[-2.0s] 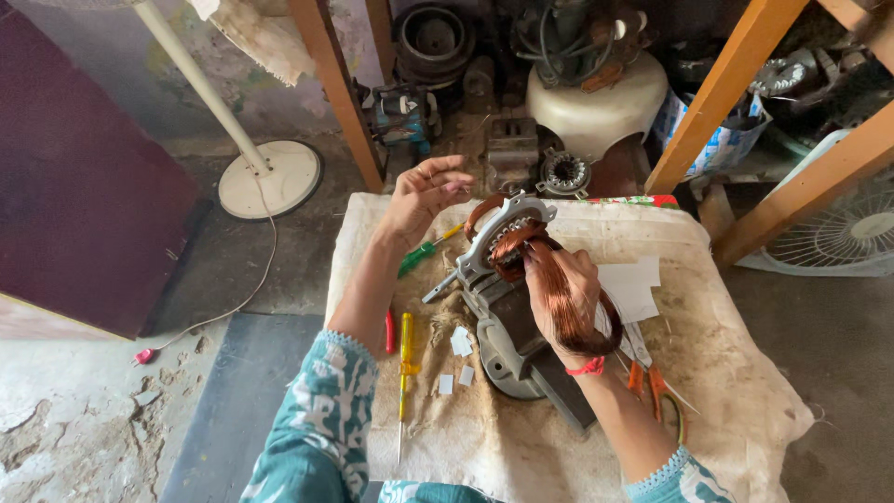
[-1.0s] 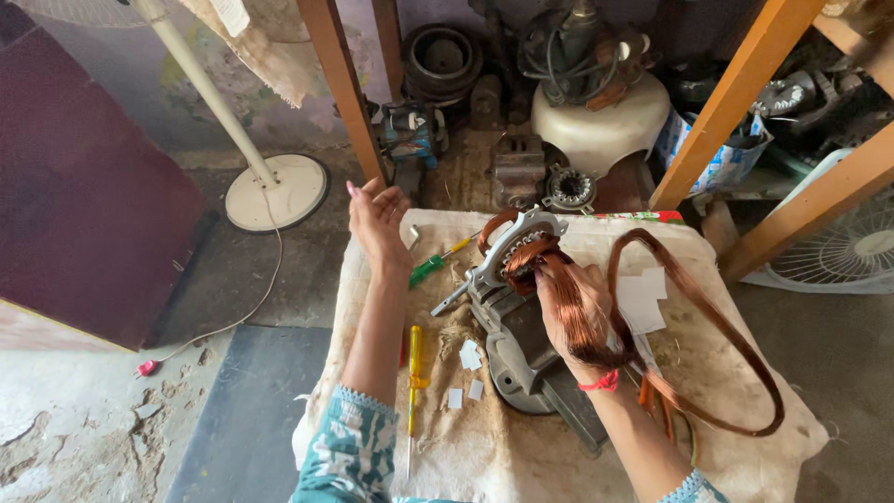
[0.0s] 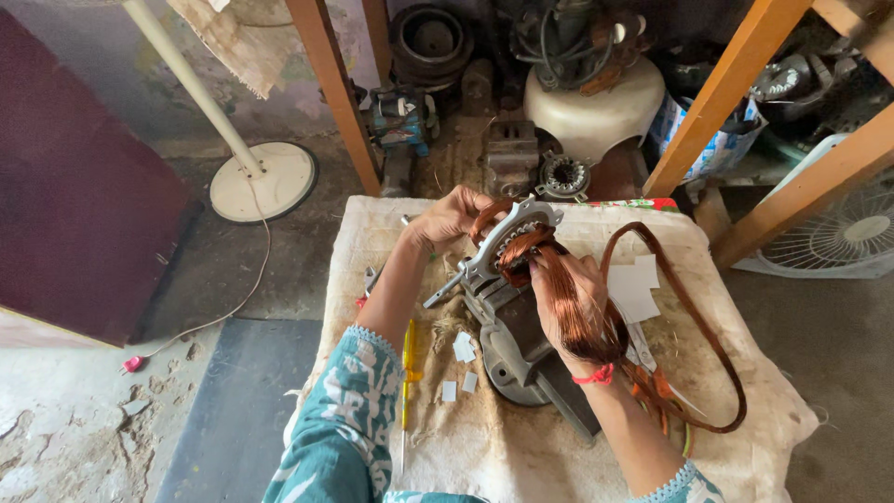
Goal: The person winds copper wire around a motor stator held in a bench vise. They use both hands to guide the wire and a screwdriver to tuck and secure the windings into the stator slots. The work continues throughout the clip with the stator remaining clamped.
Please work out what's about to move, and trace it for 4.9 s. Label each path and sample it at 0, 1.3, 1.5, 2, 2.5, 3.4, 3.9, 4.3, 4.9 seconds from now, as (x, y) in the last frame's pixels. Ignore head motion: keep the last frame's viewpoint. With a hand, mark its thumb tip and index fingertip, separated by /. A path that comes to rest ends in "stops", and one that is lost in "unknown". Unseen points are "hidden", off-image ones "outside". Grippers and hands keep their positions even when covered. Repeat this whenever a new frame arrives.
copper wire coil bundle: (567, 296) (563, 298) (563, 299) (531, 260) (581, 267) (582, 253) (587, 242) (581, 251) (579, 252)
left hand: (486, 238)/(502, 220) (505, 234)/(492, 239) (507, 238)/(494, 243) (506, 231)/(499, 239) (505, 240)/(499, 238) (508, 238)/(502, 239) (507, 241)/(503, 236) (508, 230)/(504, 231) (504, 236)/(501, 237)
right hand: (536, 265)/(534, 255) (527, 268)/(530, 262) (516, 314)/(556, 297) (531, 273)/(548, 232) (601, 227)/(578, 226) (638, 201)/(615, 202) (531, 279)/(546, 256) (534, 282)/(533, 265) (520, 277)/(537, 256)

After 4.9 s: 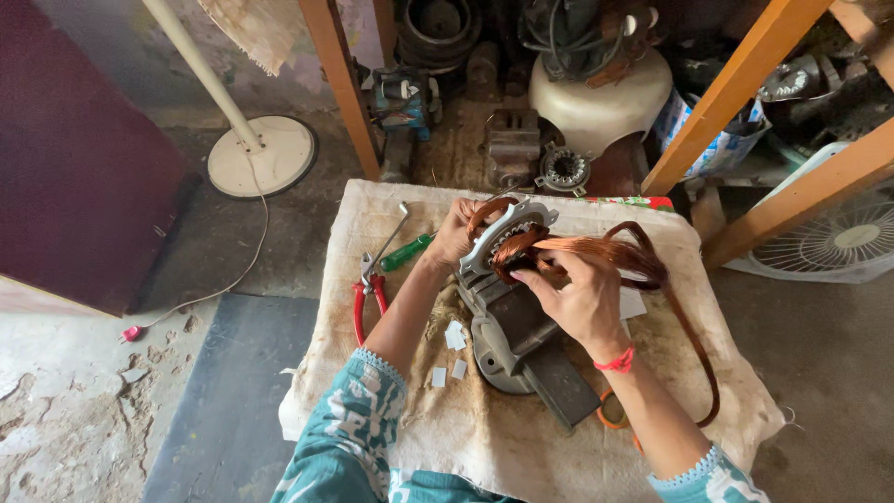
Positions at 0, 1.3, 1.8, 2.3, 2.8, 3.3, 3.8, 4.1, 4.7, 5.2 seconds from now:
right hand: (521, 271)/(539, 250) (525, 266)/(530, 256) (530, 263)/(534, 254) (526, 263)/(529, 252) (532, 264)/(530, 253) (532, 259)/(536, 257) (534, 255)/(544, 251) (531, 263)/(540, 246) (525, 257)/(538, 246) (534, 254)/(544, 249)

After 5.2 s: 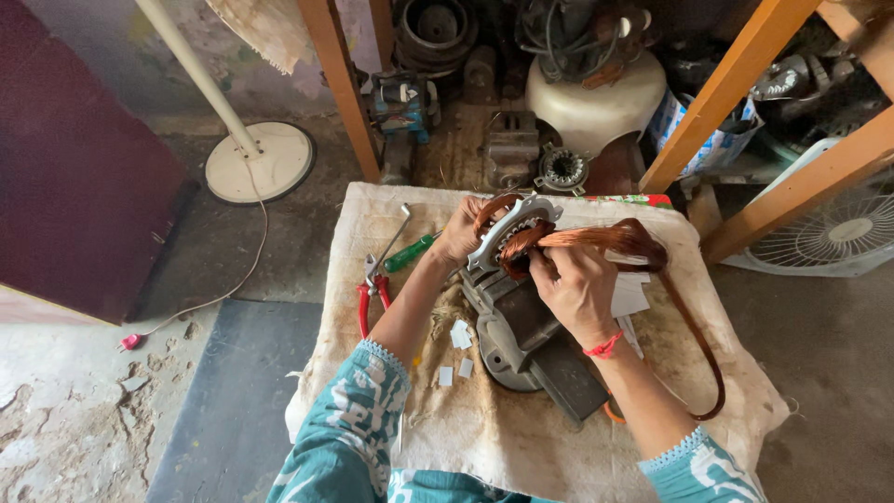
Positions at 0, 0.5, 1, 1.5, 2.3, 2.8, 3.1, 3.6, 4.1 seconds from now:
left hand: (512, 235)/(513, 230) (510, 222)/(511, 219) (504, 226)/(505, 219) (503, 221)/(502, 218) stops

